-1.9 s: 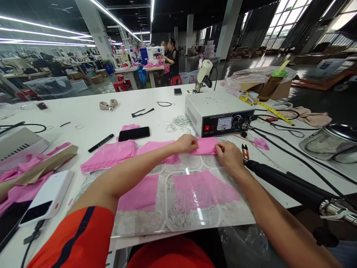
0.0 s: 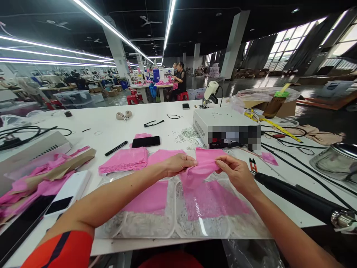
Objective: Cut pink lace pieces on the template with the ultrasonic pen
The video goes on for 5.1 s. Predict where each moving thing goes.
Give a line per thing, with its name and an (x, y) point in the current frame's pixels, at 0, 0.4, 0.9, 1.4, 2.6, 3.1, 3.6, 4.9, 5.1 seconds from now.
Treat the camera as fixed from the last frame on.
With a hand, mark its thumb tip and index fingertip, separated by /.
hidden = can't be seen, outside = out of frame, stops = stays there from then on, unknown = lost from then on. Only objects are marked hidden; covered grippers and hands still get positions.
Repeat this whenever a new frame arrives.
sheer pink fabric panel: (201, 170) (203, 189) (200, 201) (193, 206) (197, 191) (208, 190) (203, 188) (216, 198) (215, 197)
small pink fabric piece: hidden hidden hidden hidden (183, 173) (179, 139) stops
left hand: (204, 166)/(193, 168) (199, 178)/(194, 182) (197, 187)/(194, 194) (194, 189)/(191, 196) (187, 161)/(180, 172) (184, 123)/(184, 124) (195, 189)/(197, 182) (192, 192)/(197, 184) (192, 194)/(197, 186)
right hand: (215, 161)/(214, 164) (213, 174)/(213, 173) (207, 182)/(205, 183) (201, 183)/(202, 186) (216, 175)/(216, 178) (221, 169)/(223, 174) (213, 165)/(216, 169) (237, 186)/(239, 189) (237, 185)/(238, 188)

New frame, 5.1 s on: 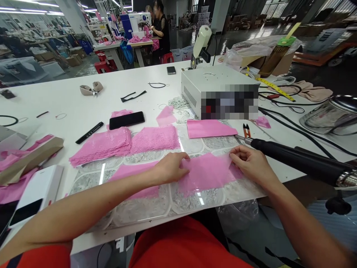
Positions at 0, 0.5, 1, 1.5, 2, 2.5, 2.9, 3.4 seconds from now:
black ultrasonic cutting pen: (298, 159) (298, 159) (298, 159) (298, 159) (298, 159) (298, 159) (309, 153) outside
sheer pink fabric panel: (208, 170) (205, 159) (208, 169) (210, 172) (212, 173) stops
left hand: (184, 172)/(189, 162) (180, 165)/(184, 165) (183, 181)/(192, 176) (181, 185)/(195, 179) (167, 197)/(182, 189) (190, 167)/(204, 167) (212, 182)/(225, 175) (210, 181)/(221, 174)
right hand: (230, 155)/(231, 157) (234, 155)/(232, 156) (243, 171)/(236, 170) (249, 174)/(241, 174) (252, 177)/(245, 174) unknown

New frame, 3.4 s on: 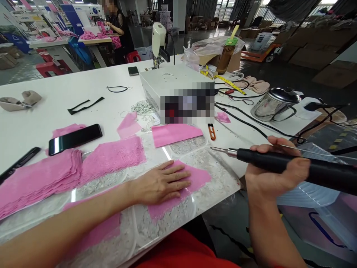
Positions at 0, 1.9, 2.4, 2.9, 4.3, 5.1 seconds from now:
black ultrasonic cutting pen: (293, 165) hidden hidden (212, 223) hidden (145, 248)
left hand: (180, 197)/(191, 183) (163, 209)/(172, 190) (166, 215)/(175, 195) (171, 217)/(178, 193) (96, 246)/(114, 225) (96, 256)/(116, 231)

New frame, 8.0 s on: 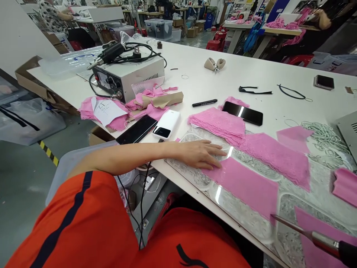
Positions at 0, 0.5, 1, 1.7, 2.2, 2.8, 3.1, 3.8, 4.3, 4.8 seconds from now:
black ultrasonic cutting pen: hidden hidden hidden (278, 190) (282, 190) outside outside outside outside hidden
left hand: (212, 169)/(220, 168) (215, 169)/(219, 167) (213, 166)/(220, 167) (215, 165)/(220, 165) (214, 165)/(219, 166) (218, 167)/(226, 168) (218, 170)/(226, 169) (218, 173)/(227, 171) (220, 171)/(227, 169) (260, 201)/(268, 197)

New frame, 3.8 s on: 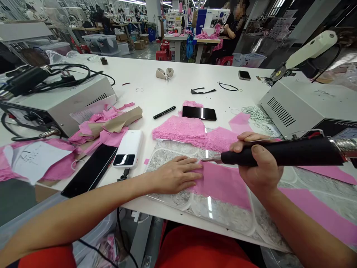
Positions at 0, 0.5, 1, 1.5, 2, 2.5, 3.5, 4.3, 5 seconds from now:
black ultrasonic cutting pen: (284, 153) (304, 150) outside outside outside outside outside outside outside
left hand: (195, 185)/(203, 178) (197, 182)/(203, 176) (237, 196)/(241, 188) (238, 196)/(242, 187) (238, 196)/(241, 187) (236, 195)/(242, 187) (236, 195)/(241, 187) (237, 195)/(243, 188) (236, 201)/(242, 192)
right hand: (253, 146)/(247, 143) (269, 142)/(265, 139) outside/(354, 159) outside/(355, 161) (349, 163)/(339, 158) (344, 164)/(335, 162) outside outside/(350, 171) outside

